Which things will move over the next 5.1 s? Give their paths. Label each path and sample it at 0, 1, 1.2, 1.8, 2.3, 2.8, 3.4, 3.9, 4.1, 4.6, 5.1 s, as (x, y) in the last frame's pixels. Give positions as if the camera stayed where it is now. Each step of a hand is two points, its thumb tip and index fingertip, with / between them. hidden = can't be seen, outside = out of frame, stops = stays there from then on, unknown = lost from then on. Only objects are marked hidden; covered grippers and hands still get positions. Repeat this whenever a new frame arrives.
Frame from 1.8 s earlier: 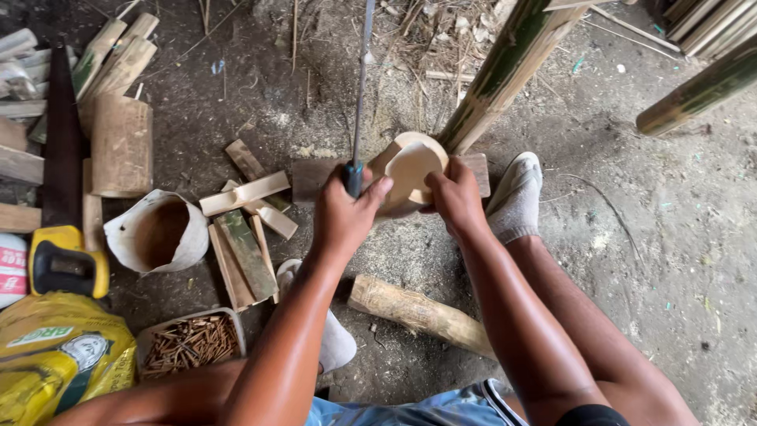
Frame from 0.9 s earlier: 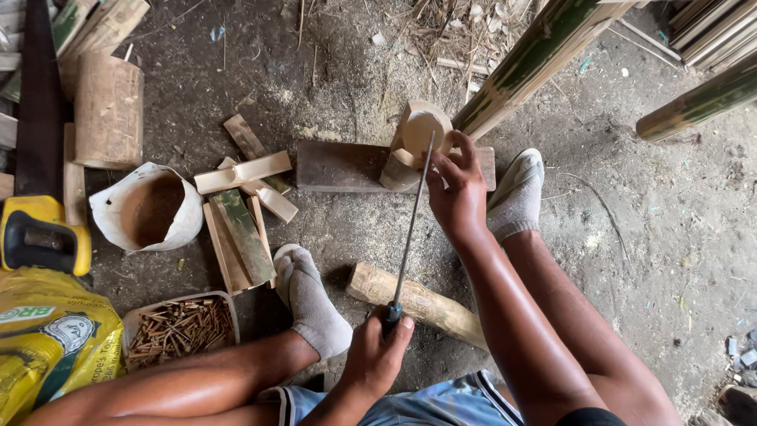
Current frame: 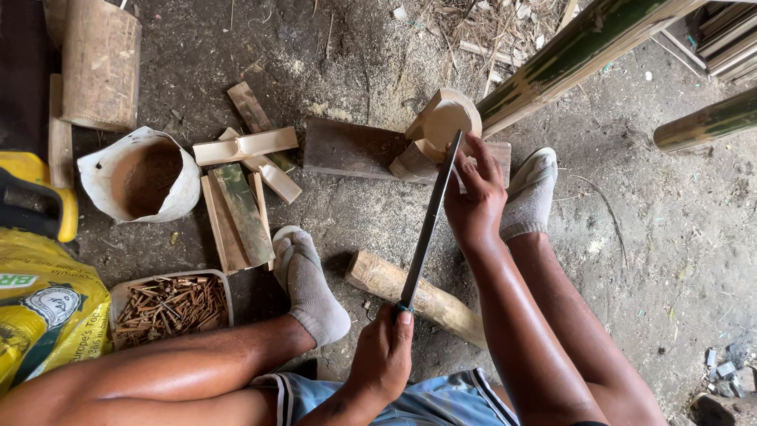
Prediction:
machete with dark handle: (427, 231) (423, 227) (425, 226) (422, 228) (430, 243) (408, 212) (401, 213) (397, 214) (400, 211) (396, 209) (382, 230)
thick bamboo club: (423, 298) (431, 292) (441, 297) (538, 241) (476, 160) outside outside (541, 189) (687, 288) (623, 241) (376, 273)
short hollow bamboo section: (440, 134) (620, 421) stops
left hand: (407, 312)/(407, 323) (405, 310)/(405, 329) (404, 307)/(409, 331) (406, 307)/(410, 331) (417, 306)/(420, 336) (372, 280)/(368, 300) (370, 266)/(368, 287) (367, 267)/(365, 276) (368, 267)/(367, 273) (368, 263)/(366, 271) (363, 270)/(355, 275)
right hand: (449, 166)/(451, 148) (432, 320)/(444, 284) (446, 323)/(456, 284) (511, 294)/(558, 249) (498, 241)/(534, 162) (618, 332)/outside (518, 286)/(605, 234) (480, 268)/(553, 212) (469, 261)/(523, 203) (483, 307)/(521, 242) (520, 218)/(528, 205)

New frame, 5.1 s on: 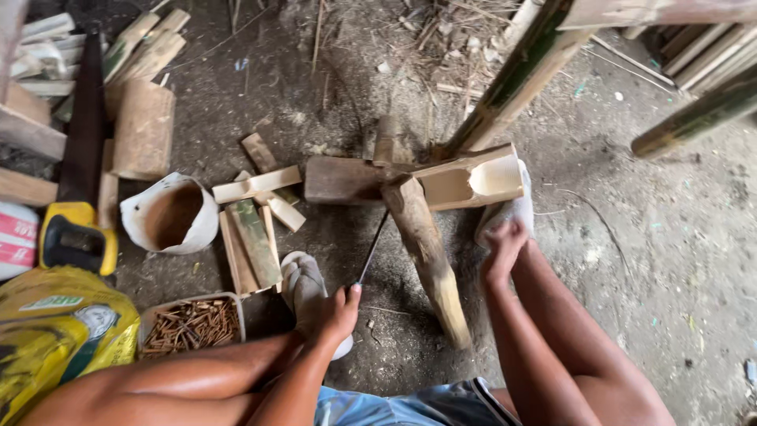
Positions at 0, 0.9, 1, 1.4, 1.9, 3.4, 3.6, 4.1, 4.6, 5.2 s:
machete with dark handle: (373, 248) (360, 217) (369, 213) (386, 220) (399, 223) (409, 224) stops
thick bamboo club: (428, 258) (428, 258) (428, 258) (428, 258) (428, 258) (428, 258) (428, 258) (366, 258) (477, 318) (592, 258)
short hollow bamboo section: (470, 180) (457, 165) (449, 155) (416, 142) (411, 147) (386, 142) (391, 140) (427, 164) stops
left hand: (356, 285)/(352, 292) (350, 277)/(361, 291) (354, 281)/(363, 295) (364, 294)/(370, 311) (374, 292)/(380, 304) (381, 288)/(380, 302) (383, 288)/(379, 300) (381, 286)/(378, 298) (373, 280)/(366, 299) (378, 282)/(376, 296)
right hand: (492, 226)/(501, 216) (481, 179)/(491, 160) (463, 173)/(465, 157) (422, 156)/(416, 147) (430, 169)/(431, 154) (438, 176)/(439, 158) (443, 180)/(450, 158) (516, 157)/(489, 154) (513, 176)/(508, 167) (588, 377)/(614, 318)

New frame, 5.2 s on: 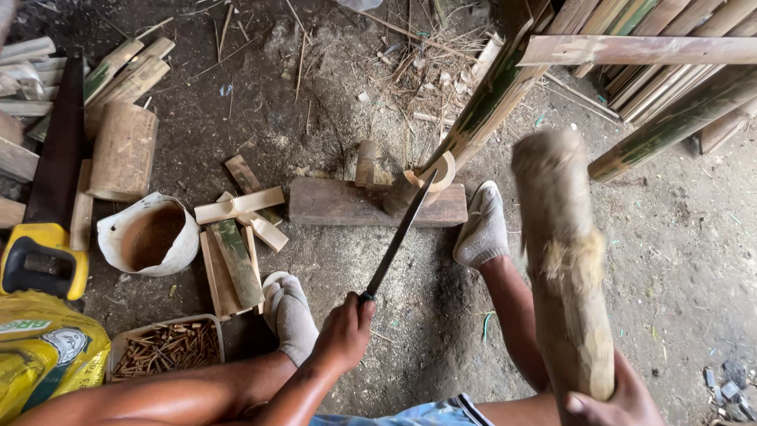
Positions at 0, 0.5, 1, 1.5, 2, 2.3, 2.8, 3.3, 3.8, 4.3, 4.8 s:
machete with dark handle: (397, 240) (392, 253) (391, 243) (377, 253) (389, 252) (384, 255) (372, 257) (365, 276) (363, 263) (344, 227) (378, 234)
thick bamboo club: (568, 272) (444, 192) (613, 216) (411, 217) (449, 230) (442, 229) (414, 231) (405, 260) (357, 308) stops
left hand: (369, 298)/(365, 313) (371, 298)/(366, 324) (361, 296)/(358, 319) (357, 279)/(355, 303) (361, 285)/(358, 303) (360, 286)/(360, 304) (357, 285)/(355, 300) (350, 298)/(346, 307) (345, 299)/(342, 318) (333, 289)/(333, 303) (355, 291)/(353, 303)
right hand: (570, 389)/(590, 332) (471, 274)/(507, 233) (513, 324)/(573, 267) (436, 291)/(463, 240) (451, 306)/(467, 259) (445, 321)/(473, 264) (430, 312)/(453, 264) (429, 324)/(443, 280) (471, 245)/(478, 237) (466, 258)/(483, 245) (456, 193)/(480, 174)

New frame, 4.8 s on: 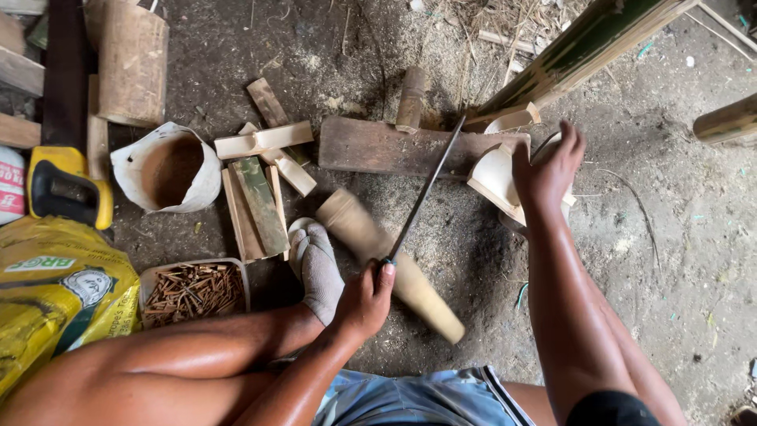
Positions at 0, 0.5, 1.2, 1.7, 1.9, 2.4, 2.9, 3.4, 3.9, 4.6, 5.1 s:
machete with dark handle: (422, 198) (409, 192) (430, 206) (412, 201) (429, 202) (467, 209) (477, 204) (482, 203) (480, 201) (483, 203) (483, 209)
thick bamboo club: (393, 266) (393, 266) (393, 266) (393, 266) (393, 266) (393, 266) (393, 266) (393, 266) (385, 268) (586, 305) outside
short hollow bamboo section: (506, 182) (506, 182) (534, 175) (511, 154) (500, 146) (499, 142) (498, 139) (494, 140) stops
short split bamboo slat: (506, 120) (468, 103) (449, 86) stops
left hand: (391, 264)/(386, 272) (383, 259)/(381, 268) (397, 274)/(393, 283) (384, 280)/(387, 297) (396, 280)/(395, 298) (428, 283)/(419, 287) (439, 280)/(433, 288) (444, 281)/(439, 290) (447, 280)/(442, 289) (451, 278)/(444, 295) (453, 282)/(447, 304)
right hand: (523, 148)/(560, 127) (486, 129)/(508, 106) (548, 217)/(563, 199) (515, 144)/(505, 134) (502, 147)/(503, 131) (516, 150)/(523, 137) (517, 150)/(526, 132) (522, 152)/(530, 130) (590, 145)/(558, 135) (613, 377)/(643, 311) (619, 256)/(744, 216)

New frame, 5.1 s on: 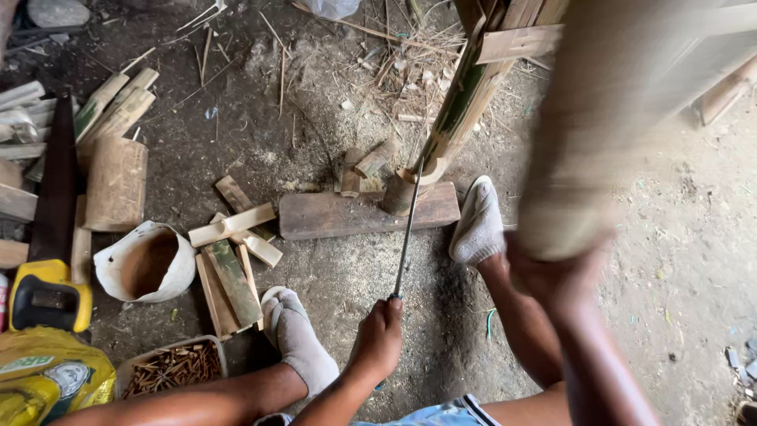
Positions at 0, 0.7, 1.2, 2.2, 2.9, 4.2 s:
machete with dark handle: (407, 234) (400, 235) (394, 235) (365, 241) (378, 223) (396, 233)
thick bamboo club: (591, 142) (652, 206) (610, 174) (385, 285) (379, 271) (379, 271)
left hand: (394, 298)/(398, 322) (379, 285)/(379, 307) (371, 289)/(370, 310) (354, 281)/(360, 300) (362, 289)/(369, 307) (375, 295)/(375, 307)
right hand: (502, 243)/(555, 193) (492, 238)/(529, 203) (480, 274)/(537, 223) (417, 302)/(434, 264) (427, 201)/(426, 183) (400, 300)/(415, 263)

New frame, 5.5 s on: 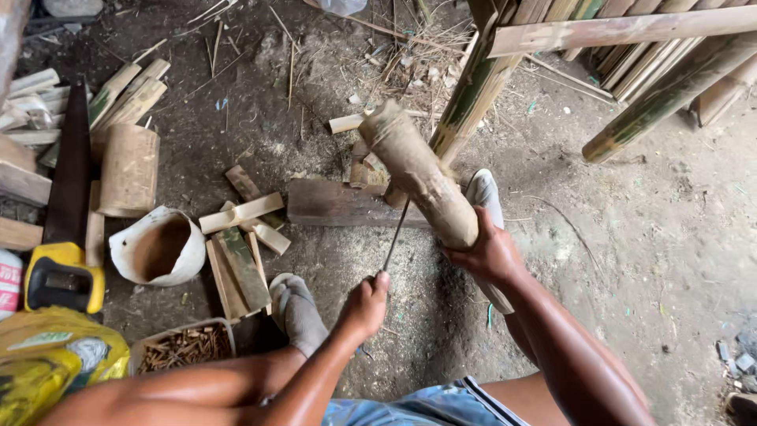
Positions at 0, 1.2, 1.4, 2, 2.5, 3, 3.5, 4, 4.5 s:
machete with dark handle: (396, 234) (385, 250) (377, 269) (349, 290) (447, 342) (508, 295) stops
thick bamboo club: (432, 195) (612, 197) (406, 239) (424, 300) (409, 357) stops
left hand: (386, 270)/(385, 293) (376, 274)/(377, 294) (374, 283)/(372, 301) (360, 283)/(361, 297) (502, 355)/(492, 344) (277, 381)/(272, 375) (276, 406)/(263, 396) outside outside
right hand: (464, 231)/(478, 223) (500, 246)/(576, 199) (444, 270)/(475, 233) (432, 338)/(454, 307) (424, 278)/(419, 266) (484, 259)/(484, 249) (493, 266)/(495, 259) (578, 402)/(572, 389) outside

